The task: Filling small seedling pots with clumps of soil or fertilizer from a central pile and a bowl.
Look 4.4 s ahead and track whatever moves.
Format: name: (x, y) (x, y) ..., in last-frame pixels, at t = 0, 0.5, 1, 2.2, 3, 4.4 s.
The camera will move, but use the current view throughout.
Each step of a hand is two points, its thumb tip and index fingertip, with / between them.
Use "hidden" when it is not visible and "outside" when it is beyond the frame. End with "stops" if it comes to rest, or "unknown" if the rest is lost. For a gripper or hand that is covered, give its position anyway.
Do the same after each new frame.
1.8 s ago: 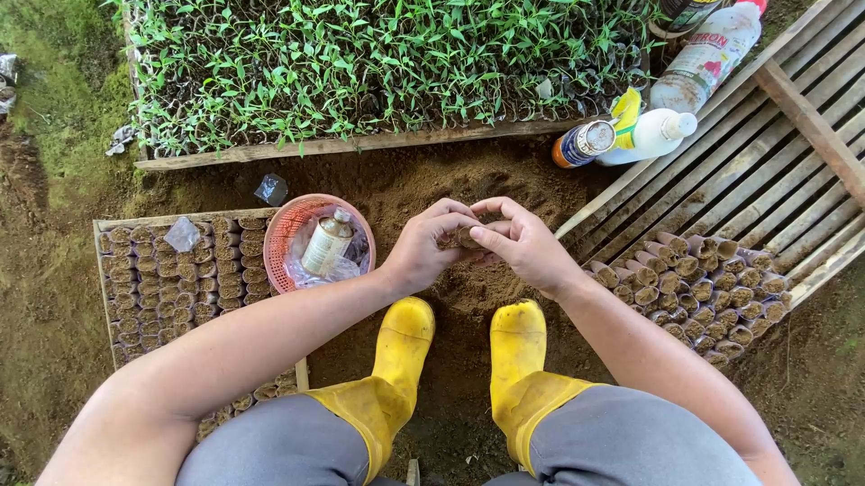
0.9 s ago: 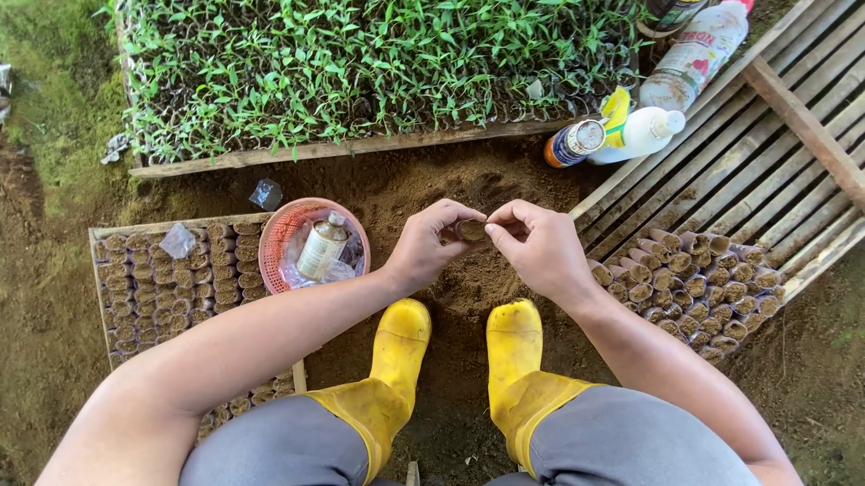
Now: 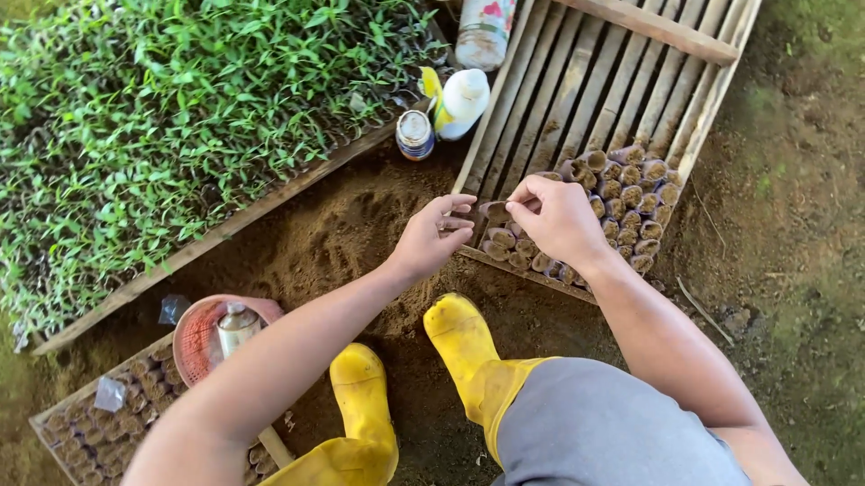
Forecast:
left hand: (468, 232)/(473, 195) (493, 201)/(502, 207) (493, 203)/(500, 215) (491, 205)/(497, 208) (411, 248)/(421, 245) (250, 387)/(244, 385)
right hand: (511, 211)/(510, 207) (516, 222)/(513, 226) (514, 222)/(510, 216) (518, 234)/(500, 214) (471, 217)/(485, 232) (304, 350)/(300, 349)

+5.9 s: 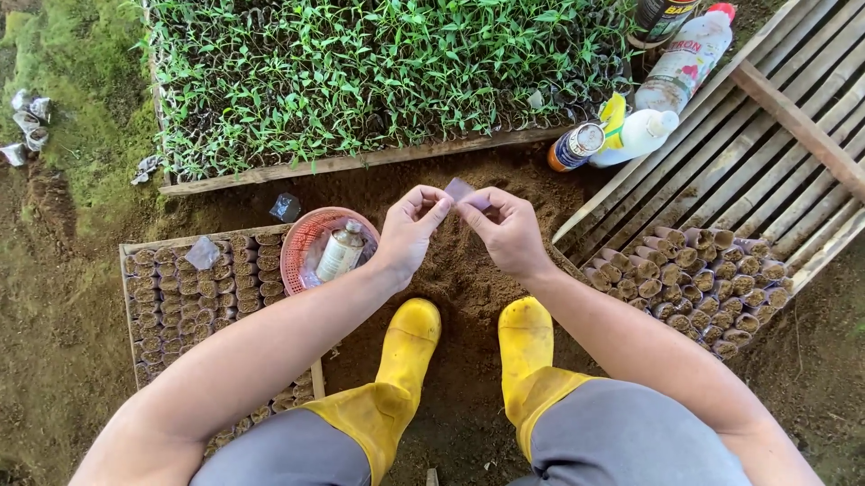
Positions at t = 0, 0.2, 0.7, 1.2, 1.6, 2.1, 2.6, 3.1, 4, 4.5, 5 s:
small plastic seedling bag: (458, 193) (458, 203) (452, 205) (430, 218) (439, 215) (458, 219) (456, 219) (457, 225) (454, 227) (461, 225) (475, 228)
left hand: (446, 200)/(448, 200) (449, 201)/(451, 191) (455, 207)/(460, 197) (424, 228)/(426, 224) (430, 245)/(441, 222) (438, 260)/(462, 233) (439, 257)/(459, 240) (437, 264)/(459, 237) (437, 265)/(456, 240) (455, 253)/(464, 244) (469, 237)/(478, 235)
right hand: (458, 203)/(458, 205) (456, 208)/(459, 216) (448, 212)/(456, 221) (457, 259)/(450, 228) (481, 268)/(469, 256) (482, 280)/(480, 263) (479, 232)/(460, 214) (480, 292)/(473, 259) (497, 277)/(487, 271) (478, 235)/(474, 214) (477, 227)/(463, 216)

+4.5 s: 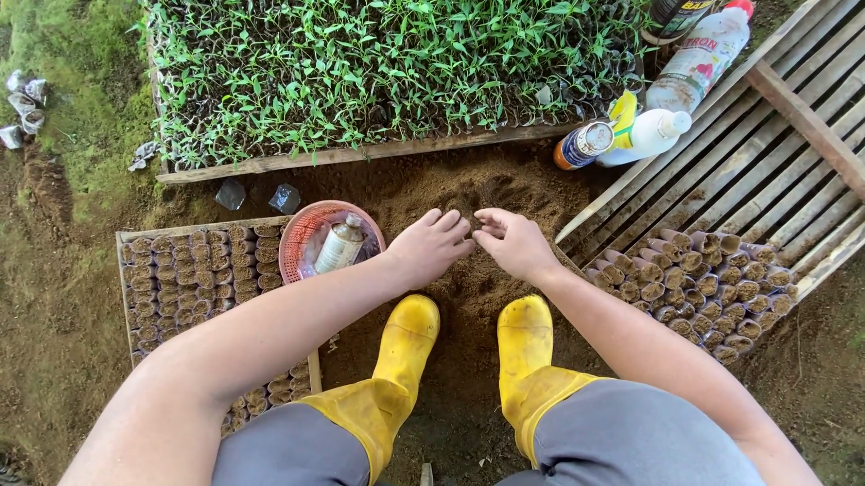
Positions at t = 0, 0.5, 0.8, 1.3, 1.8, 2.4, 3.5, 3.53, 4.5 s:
small plastic seedling bag: (464, 224) (477, 227) (462, 229) (467, 238) (473, 238) (475, 238) (458, 228) stops
left hand: (456, 252)/(466, 243) (471, 237)/(481, 235) (450, 177)/(485, 207) (458, 181)/(493, 227) (466, 189)/(495, 227) (465, 191)/(497, 227) (439, 183)/(478, 212) stops
right hand: (480, 235)/(476, 213) (480, 227)/(466, 215) (473, 228)/(461, 214) (472, 233)/(482, 229) (470, 241)/(487, 234) (481, 236)/(488, 230) (507, 224)/(483, 217) (500, 239)/(479, 230) (470, 235)/(459, 225)

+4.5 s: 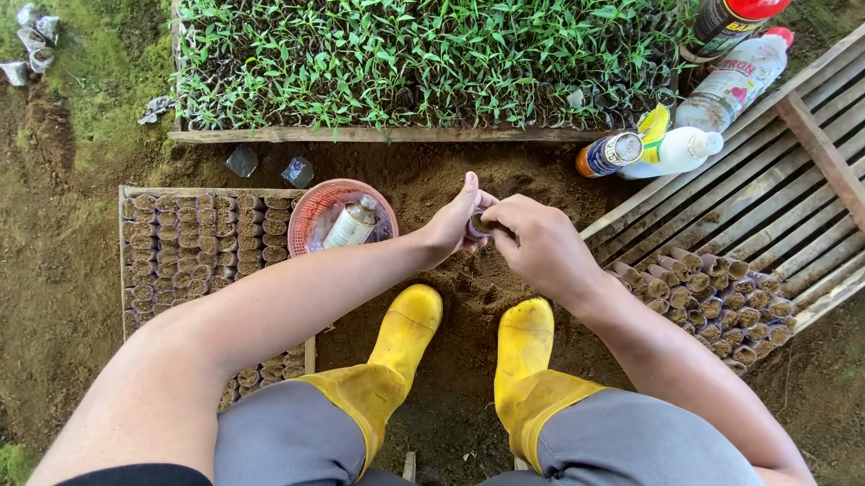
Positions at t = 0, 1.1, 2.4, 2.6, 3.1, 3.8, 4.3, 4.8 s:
small plastic seedling bag: (478, 225) (482, 230) (489, 231) (497, 239) stops
left hand: (470, 173)/(503, 209) (472, 175)/(507, 213) (490, 187)/(514, 220) (518, 288)/(517, 238) (526, 271)/(524, 257) (526, 273)/(529, 256) (524, 271)/(525, 246) (521, 268)/(521, 244)
right hand: (494, 231)/(485, 219) (490, 250)/(490, 239) (498, 230)/(503, 226) (509, 232)/(510, 226) (499, 240)/(513, 243) (501, 248)/(516, 248) (492, 242)/(510, 237) (499, 240)/(515, 233)

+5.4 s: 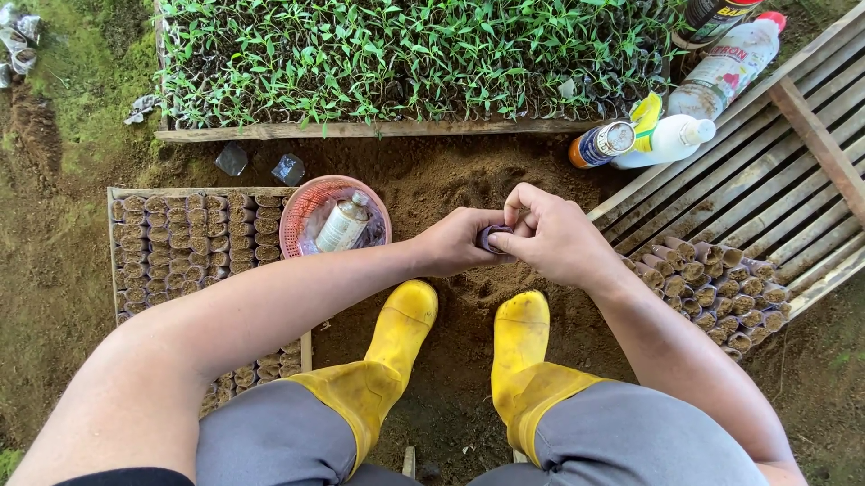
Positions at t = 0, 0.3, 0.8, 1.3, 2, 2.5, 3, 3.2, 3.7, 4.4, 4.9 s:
small plastic seedling bag: (493, 239) (493, 233) (486, 211) (477, 197) (476, 212) (487, 227) (490, 228) (491, 216) (487, 219) (489, 211) (489, 212)
left hand: (513, 260)/(516, 245) (514, 250)/(519, 243) (504, 228)/(508, 208) (492, 219)/(498, 188) (491, 237)/(501, 211) (520, 250)/(520, 229) (519, 254)/(523, 219) (514, 237)/(513, 215) (514, 241)/(515, 213) (508, 231)/(505, 211) (507, 231)/(506, 209)
right hand: (498, 241)/(507, 228) (491, 210)/(507, 211) (471, 281)/(475, 245) (498, 251)/(490, 246) (497, 209)/(475, 202) (482, 219)/(487, 189) (493, 219)/(493, 187) (499, 210)/(499, 184) (494, 220)/(497, 188) (515, 201)/(497, 197) (497, 211)/(495, 191)

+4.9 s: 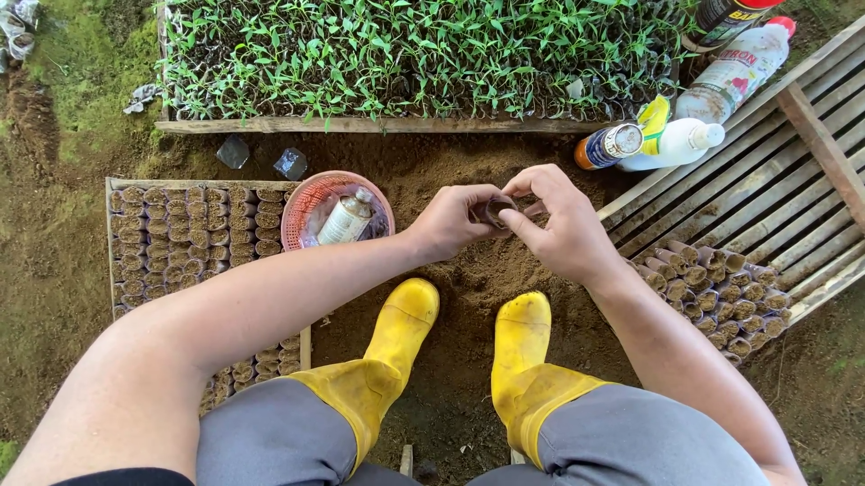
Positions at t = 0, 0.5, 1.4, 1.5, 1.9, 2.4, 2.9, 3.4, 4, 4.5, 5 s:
left hand: (513, 231)/(513, 209) (521, 243)/(523, 216) (504, 228)/(501, 204) (505, 227)/(502, 203) (505, 228)/(502, 205) (507, 230)/(505, 204) (506, 233)/(505, 205) (498, 230)/(499, 208) (500, 235)/(504, 210) (496, 238)/(501, 213) (482, 235)/(490, 208)
right hand: (504, 211)/(503, 191) (498, 214)/(505, 188) (515, 257)/(545, 255) (509, 260)/(538, 250) (492, 269)/(504, 237) (495, 253)/(500, 226) (489, 271)/(483, 252) (515, 227)/(504, 214) (503, 207)/(504, 190) (509, 210)/(500, 200) (497, 275)/(491, 269)

